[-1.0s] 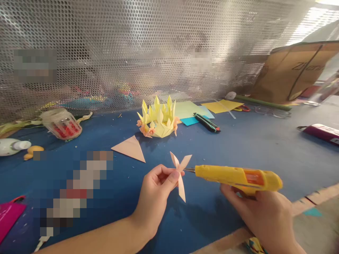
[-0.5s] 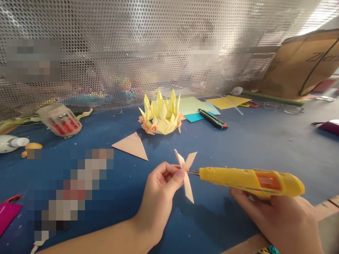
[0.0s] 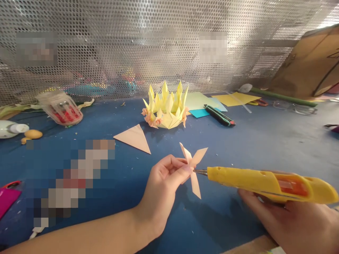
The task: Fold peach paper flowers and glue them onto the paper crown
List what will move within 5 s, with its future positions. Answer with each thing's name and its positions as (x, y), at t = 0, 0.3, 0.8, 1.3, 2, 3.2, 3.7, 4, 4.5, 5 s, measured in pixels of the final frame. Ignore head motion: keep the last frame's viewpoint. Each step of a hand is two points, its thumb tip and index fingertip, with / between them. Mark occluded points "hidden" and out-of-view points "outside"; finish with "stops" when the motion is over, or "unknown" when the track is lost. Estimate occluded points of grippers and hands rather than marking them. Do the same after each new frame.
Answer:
yellow hot glue gun: (278, 186) (279, 187) (280, 187) (280, 189) (279, 191) (277, 193) (274, 194) (273, 194) (271, 195) (269, 197)

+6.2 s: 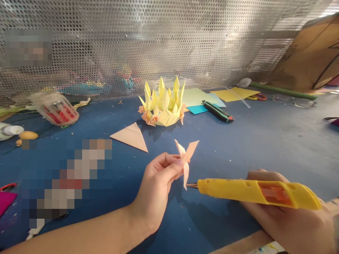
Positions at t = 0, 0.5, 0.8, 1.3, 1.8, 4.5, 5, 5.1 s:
yellow hot glue gun: (261, 193) (265, 192) (268, 192) (274, 191) (278, 190) (281, 195) stops
folded peach paper flower: (185, 159) (187, 160) (187, 161) (189, 164) (190, 166) (191, 167) stops
left hand: (186, 159)/(181, 169) (186, 158)/(185, 168) (187, 159)/(188, 168) (188, 163)/(186, 174) (191, 164)/(190, 173) (192, 165)/(188, 175) (192, 167)/(187, 179) (193, 167)/(188, 179)
right hand: (238, 184)/(244, 184) (239, 184)/(247, 183) (241, 184)/(249, 182) (242, 181)/(251, 179) (246, 179)/(255, 178) (248, 178)/(252, 183) (247, 177)/(253, 179) (248, 178)/(254, 179)

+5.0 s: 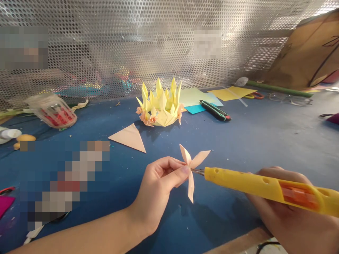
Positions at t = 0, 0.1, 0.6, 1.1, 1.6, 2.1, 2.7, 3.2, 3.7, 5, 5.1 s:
yellow hot glue gun: (281, 191) (281, 191) (286, 191) (297, 189) (271, 146) (256, 120) stops
folded peach paper flower: (190, 167) (190, 167) (190, 167) (192, 169) (189, 166) (185, 162) (176, 156) (181, 157) (182, 157) (197, 163) (197, 163)
left hand: (191, 166)/(185, 178) (191, 166)/(186, 178) (191, 167)/(186, 180) (195, 168)/(189, 181) (190, 164)/(181, 179) (189, 158)/(182, 171) (179, 150)/(175, 159) (182, 147)/(177, 158) (185, 150)/(176, 156) (195, 166)/(201, 164) (196, 168)/(201, 165)
right hand: (246, 174)/(251, 177) (247, 175)/(252, 177) (248, 173)/(257, 176) (256, 173)/(268, 180) (238, 152)/(259, 154) (240, 125)/(264, 126) (188, 164)/(185, 160) (191, 166)/(186, 162) (188, 163)/(186, 162) (198, 161)/(204, 165) (196, 164)/(205, 168)

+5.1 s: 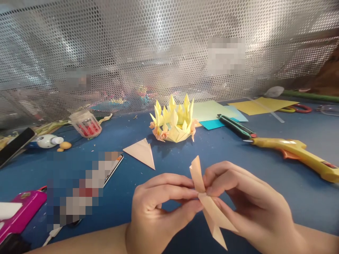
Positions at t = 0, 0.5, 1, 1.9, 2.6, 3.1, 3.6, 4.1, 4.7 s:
folded peach paper flower: (203, 195) (202, 195) (199, 196) (195, 194) (196, 196) (194, 198) (194, 199) (194, 189) (192, 180)
left hand: (202, 200)/(207, 198) (197, 195)/(181, 198) (191, 195)/(182, 186) (194, 195)/(177, 185) (187, 196)/(181, 187) (192, 196)/(181, 184) (189, 196)/(179, 183) (188, 188)/(174, 175) (184, 182)/(181, 177)
right hand: (202, 196)/(211, 204) (202, 195)/(214, 205) (203, 193)/(210, 199) (199, 196)/(196, 195) (200, 195)/(206, 208) (200, 198)/(200, 208) (202, 198)/(196, 210) (203, 188)/(195, 195) (202, 177)/(202, 186)

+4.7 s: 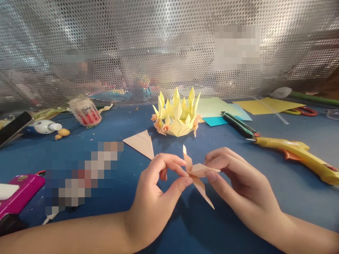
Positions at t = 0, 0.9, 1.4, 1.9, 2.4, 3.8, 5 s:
folded peach paper flower: (195, 174) (195, 157) (192, 159) (191, 160) (191, 169) (199, 182) (190, 167)
left hand: (186, 175)/(184, 169) outside outside/(229, 251) (222, 245)/(241, 250) (196, 184)/(195, 169) (199, 188)/(205, 190) (186, 166)/(172, 166)
right hand: (206, 171)/(206, 179) (204, 154)/(201, 160) (200, 156)/(198, 162) (198, 162)/(203, 170) (200, 170)/(199, 178) (202, 170)/(203, 185) (199, 172)/(201, 170)

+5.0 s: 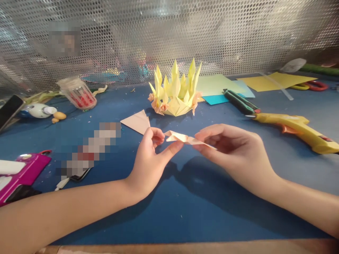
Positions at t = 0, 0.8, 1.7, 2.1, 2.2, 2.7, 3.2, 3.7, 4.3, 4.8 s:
folded peach paper flower: (186, 140) (190, 145) (190, 147) (188, 145) (189, 146) (187, 145) (188, 146) (183, 138) stops
left hand: (183, 140)/(169, 140) (195, 152)/(189, 140) (192, 152)/(186, 152) (188, 147)/(187, 149) (188, 148)/(187, 150) (186, 149)/(185, 152) (189, 152)/(189, 151) (178, 136)/(178, 141) (167, 130)/(169, 150) (186, 145)/(184, 146)
right hand: (195, 144)/(196, 142) (194, 149)/(188, 153) (185, 152)/(195, 156) (188, 148)/(189, 148) (189, 148)/(189, 149) (186, 150)/(187, 154) (186, 149)/(185, 142) (190, 139)/(188, 138) (190, 137)/(190, 138) (189, 147)/(188, 141)

